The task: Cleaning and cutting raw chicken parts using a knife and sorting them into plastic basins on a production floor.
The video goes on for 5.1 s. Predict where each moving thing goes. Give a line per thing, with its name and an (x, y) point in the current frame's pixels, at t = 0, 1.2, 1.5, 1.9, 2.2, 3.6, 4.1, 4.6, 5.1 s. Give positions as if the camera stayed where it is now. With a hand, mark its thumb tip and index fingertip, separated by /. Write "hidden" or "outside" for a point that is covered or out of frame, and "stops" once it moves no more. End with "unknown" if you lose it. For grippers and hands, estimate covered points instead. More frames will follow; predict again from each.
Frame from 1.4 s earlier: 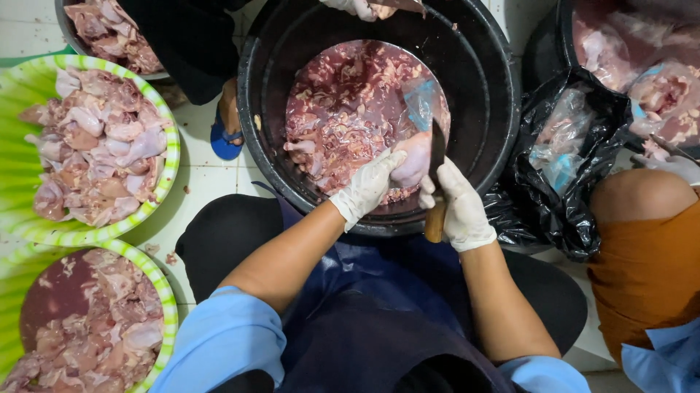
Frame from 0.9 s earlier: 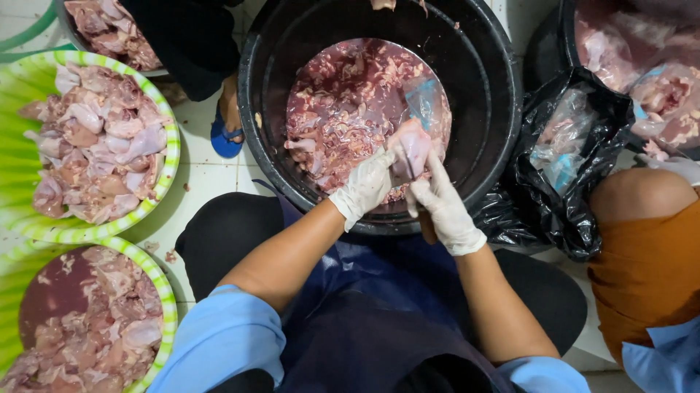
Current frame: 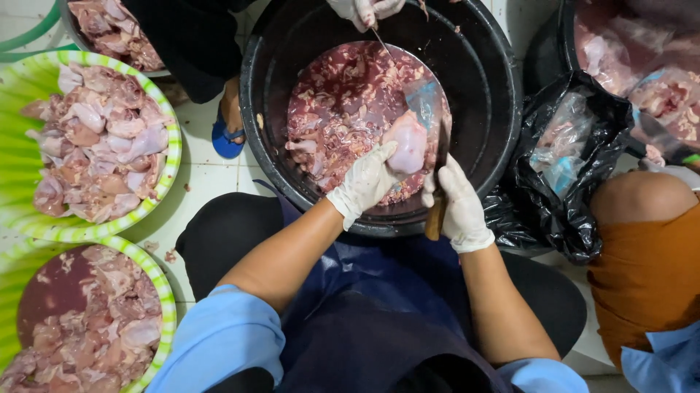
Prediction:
wooden-handled knife: (439, 180) (428, 205) (444, 181) (438, 185) (446, 186) (420, 178) (415, 181) (415, 184) (419, 186)
pale skin-on chicken piece: (406, 145) (418, 153) (414, 159) (420, 173) (422, 166) (388, 145) (393, 149) (389, 154) (390, 168)
left hand: (403, 149)/(406, 134) (416, 190)/(416, 141) (406, 187)/(413, 146) (408, 194)/(418, 165) (397, 174)/(405, 136) (401, 157)/(390, 136) (403, 160)/(396, 137) (406, 165)/(403, 144) (409, 168)/(409, 161)
right hand: (440, 170)/(437, 147) (421, 182)/(439, 143) (444, 171)/(437, 152) (449, 164)/(424, 171) (427, 183)/(432, 152) (419, 187)/(414, 174) (416, 188)/(413, 167) (414, 191)/(413, 168) (419, 195)/(417, 172)

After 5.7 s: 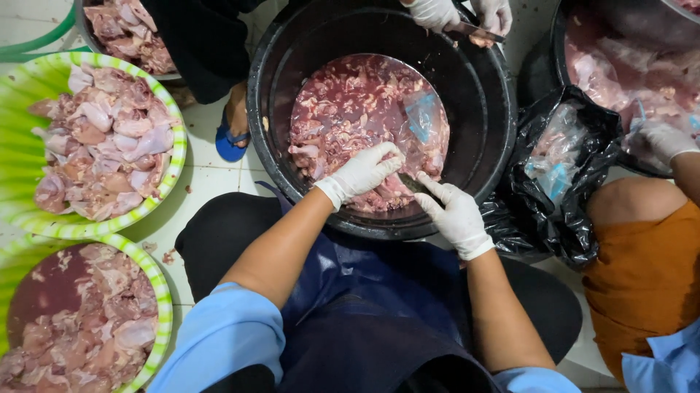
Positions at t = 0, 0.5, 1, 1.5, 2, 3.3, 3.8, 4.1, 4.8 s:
wooden-handled knife: (418, 189) (414, 191) (415, 190) (414, 191) (411, 186) (411, 195) (405, 186) (401, 180) (449, 190)
left hand: (400, 165)/(402, 161) (396, 161)/(401, 158) (404, 173)/(406, 171) (395, 164)/(397, 163) (396, 158)/(397, 154) (398, 203)/(400, 177) (399, 193)/(402, 174) (404, 186)/(405, 171) (398, 186)/(392, 165)
right hand: (418, 199)/(419, 176) (411, 199)/(414, 177) (415, 200)/(416, 176) (407, 200)/(410, 176) (408, 193)/(409, 176) (401, 199)/(401, 170) (402, 190)/(404, 169) (399, 187)/(406, 165) (447, 159)/(451, 146)

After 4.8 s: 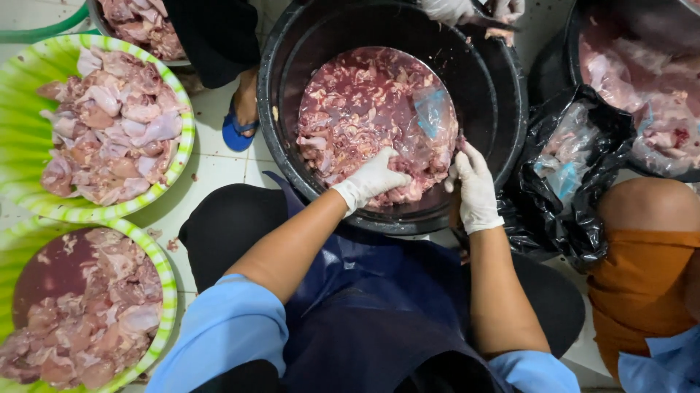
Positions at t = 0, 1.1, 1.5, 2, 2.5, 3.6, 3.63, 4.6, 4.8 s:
wooden-handled knife: (457, 186) (413, 178) (420, 169) (437, 191) (451, 185) (432, 200) (432, 200) (415, 171) (423, 166)
pale skin-on chicken piece: (402, 181) (401, 193) (408, 191) (413, 186) (411, 158) (407, 171) (407, 171) (409, 185) (413, 176)
left hand: (406, 180)/(401, 160) (406, 188)/(410, 177) (420, 175)/(419, 158) (416, 168)/(410, 154) (414, 157)/(404, 141) (416, 181)/(407, 162) (417, 183)/(409, 163) (408, 184)/(406, 172) (413, 180)/(411, 162)
right hand: (456, 154)/(461, 141) (414, 189)/(414, 156) (421, 176)/(423, 154) (445, 160)/(448, 141) (451, 160)/(451, 152) (420, 181)/(418, 157) (420, 182)/(418, 159) (412, 171)/(417, 158) (421, 166)/(426, 162)

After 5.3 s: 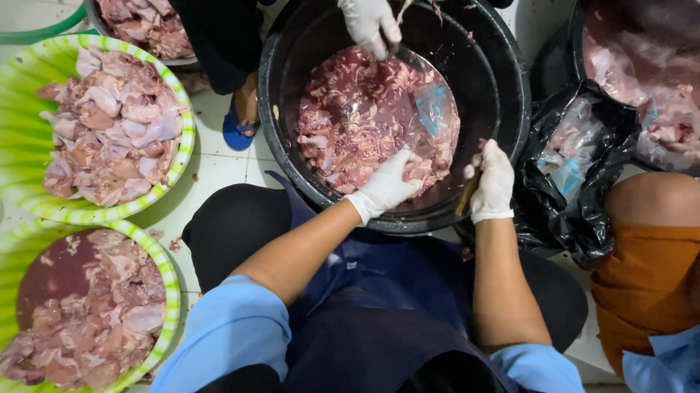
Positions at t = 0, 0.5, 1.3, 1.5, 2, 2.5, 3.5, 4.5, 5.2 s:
wooden-handled knife: (477, 175) (449, 174) (429, 187) (475, 169) (456, 176) (456, 180) (510, 209) (504, 171) (504, 167)
pale skin-on chicken piece: (417, 171) (412, 166) (409, 174) (413, 168) (407, 160) (404, 155) (104, 342) (107, 324) (107, 324)
left hand: (424, 187)/(423, 165) (409, 172)/(416, 147) (421, 176)/(422, 164) (413, 177)/(416, 158) (393, 152)/(404, 143) (394, 161)/(402, 133) (129, 327)/(107, 330) (365, 174)/(364, 166) (393, 177)/(385, 172)
right hand: (481, 140)/(482, 149) (446, 154)/(442, 147) (426, 165)/(428, 151) (481, 141)/(480, 132) (453, 154)/(444, 148) (463, 146)/(457, 156) (513, 171)/(507, 176) (484, 174)/(484, 149) (489, 181)/(494, 153)

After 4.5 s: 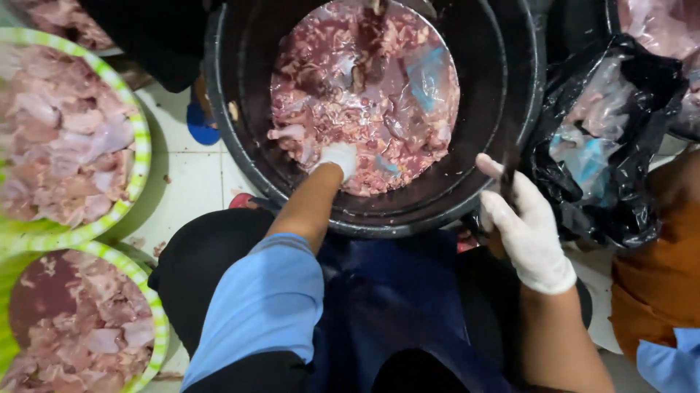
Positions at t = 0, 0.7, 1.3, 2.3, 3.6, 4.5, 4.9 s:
wooden-handled knife: (506, 188) (508, 177) (512, 178) (507, 170) (427, 171) (430, 157) (416, 173)
pink raw chicken piece: hidden hidden hidden (423, 159) (402, 161) (386, 150) (385, 144)
left hand: (354, 160)/(352, 150) (384, 164)/(376, 156) (399, 164)/(413, 149) (425, 162)/(427, 160) (404, 175)/(400, 133) (375, 126)/(371, 125) (397, 152)/(388, 132)
right hand: (482, 192)/(482, 159) (488, 195)/(496, 157) (492, 193)/(498, 157) (485, 179)/(503, 151) (406, 169)/(411, 167) (409, 158)/(409, 138) (412, 171)/(419, 130)

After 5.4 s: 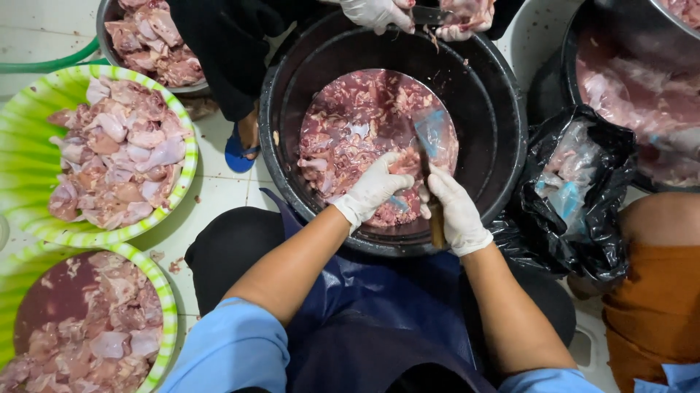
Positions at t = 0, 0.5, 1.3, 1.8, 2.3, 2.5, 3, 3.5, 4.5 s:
wooden-handled knife: (431, 191) (443, 185) (436, 213) (427, 199) (423, 186) (422, 178) (416, 176) (421, 174) (444, 212)
left hand: (421, 182)/(414, 155) (412, 166)/(412, 165) (393, 153)/(395, 148) (397, 160)/(396, 145) (409, 176)/(403, 166) (418, 189)/(411, 175) (419, 188)/(409, 174) (417, 187)/(411, 173) (407, 167)/(402, 166)
right hand: (429, 178)/(422, 162) (447, 168)/(438, 169) (430, 196)/(422, 180) (426, 198)/(419, 183) (421, 193)/(420, 175) (421, 192)/(423, 166) (418, 191)/(423, 163) (422, 184)/(429, 163) (431, 192)/(425, 172)

